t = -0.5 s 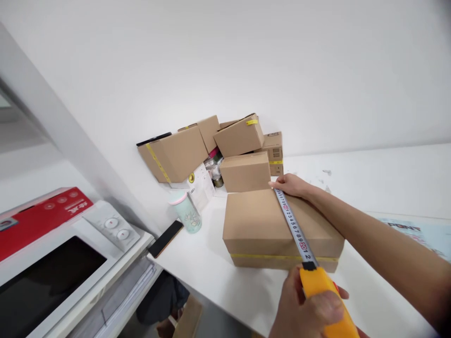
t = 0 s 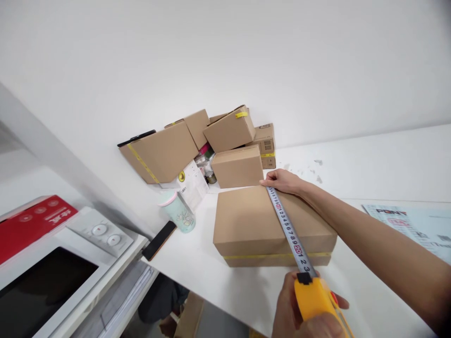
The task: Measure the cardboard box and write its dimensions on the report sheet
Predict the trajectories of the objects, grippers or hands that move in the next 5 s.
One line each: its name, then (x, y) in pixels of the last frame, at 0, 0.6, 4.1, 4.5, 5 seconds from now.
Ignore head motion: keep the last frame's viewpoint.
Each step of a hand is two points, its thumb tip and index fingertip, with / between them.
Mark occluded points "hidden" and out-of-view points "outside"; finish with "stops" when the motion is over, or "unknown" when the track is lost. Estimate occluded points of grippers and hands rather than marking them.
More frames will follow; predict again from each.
yellow tape measure: (319, 303) (214, 288) hidden (350, 324) (342, 296)
left hand: (334, 333)/(324, 287) (222, 294)/(208, 263) unknown
right hand: (256, 184)/(273, 187) (333, 207)/(317, 203) outside outside outside

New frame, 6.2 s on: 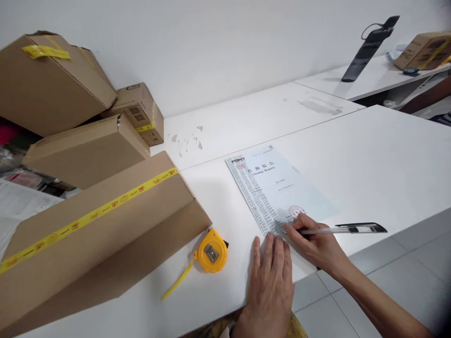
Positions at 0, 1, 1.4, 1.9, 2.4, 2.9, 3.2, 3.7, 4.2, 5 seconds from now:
black and clear pen: (335, 230) (334, 227) (334, 226) (335, 225) (334, 226) (333, 225) (334, 225) (334, 225) (334, 221) (334, 221)

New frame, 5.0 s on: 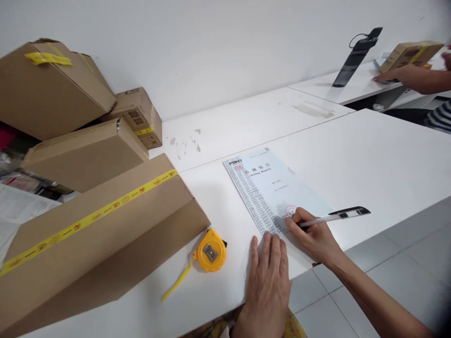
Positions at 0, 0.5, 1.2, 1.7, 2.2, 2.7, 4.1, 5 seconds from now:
yellow tape measure: (211, 252) (211, 252) (211, 252) (211, 248) (224, 266) (175, 330) outside outside
black and clear pen: (327, 218) (326, 217) (335, 218) (284, 221) (300, 290) stops
left hand: (289, 270)/(283, 241) (289, 271)/(283, 241) (288, 269)/(283, 240) (237, 273)/(237, 258) (221, 298)/(200, 256) outside/(127, 334) unknown

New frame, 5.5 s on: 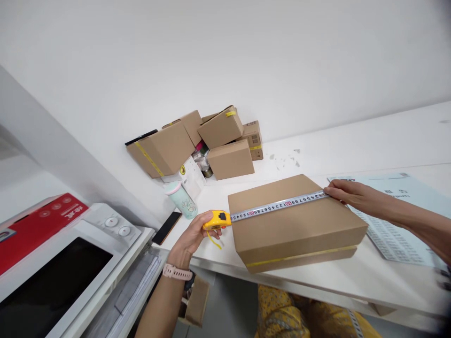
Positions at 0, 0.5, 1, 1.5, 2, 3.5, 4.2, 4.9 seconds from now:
yellow tape measure: (217, 221) (217, 220) (338, 321) (366, 283) (374, 296) (239, 223) (328, 278) (333, 270)
cardboard box with yellow tape stripe: (293, 223) (293, 223) (293, 223) (293, 223) (293, 223) (310, 206) (304, 190) (302, 187)
left hand: (215, 212)/(224, 217) (217, 215)/(225, 212) (355, 335)/(346, 298) (372, 278)/(363, 266) (385, 291)/(372, 275) (252, 225)/(237, 208) (357, 299)/(329, 250) (363, 286)/(333, 248)
right hand: (321, 186)/(334, 201) (323, 185)/(338, 196) (292, 175)/(302, 184) (274, 184)/(283, 186) (276, 183)/(282, 187) (356, 179)/(354, 170) (335, 157)/(334, 162) (327, 157)/(300, 156)

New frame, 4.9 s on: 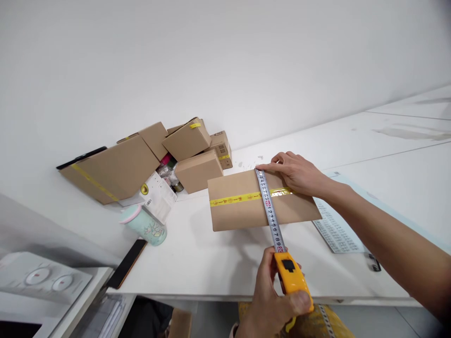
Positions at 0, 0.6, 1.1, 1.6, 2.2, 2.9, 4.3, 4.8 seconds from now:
yellow tape measure: (293, 282) (287, 305) (358, 332) (319, 319) (258, 256) (252, 253) stops
cardboard box with yellow tape stripe: (262, 198) (244, 210) (234, 204) stops
black and clear pen: (373, 262) (373, 262) (373, 262) (373, 262) (389, 227) (346, 171) (344, 185) (351, 186)
light blue report sheet: (356, 216) (356, 216) (356, 216) (356, 216) (356, 216) (360, 241) (370, 245) (370, 245)
left hand: (314, 302)/(290, 260) (280, 275)/(288, 275) unknown
right hand: (277, 169)/(256, 169) (273, 195)/(257, 188) (428, 237)/(396, 224) (379, 267)/(369, 262) (372, 205)/(356, 205) (330, 162)/(325, 166) (317, 191)/(326, 195) (317, 189)/(323, 194)

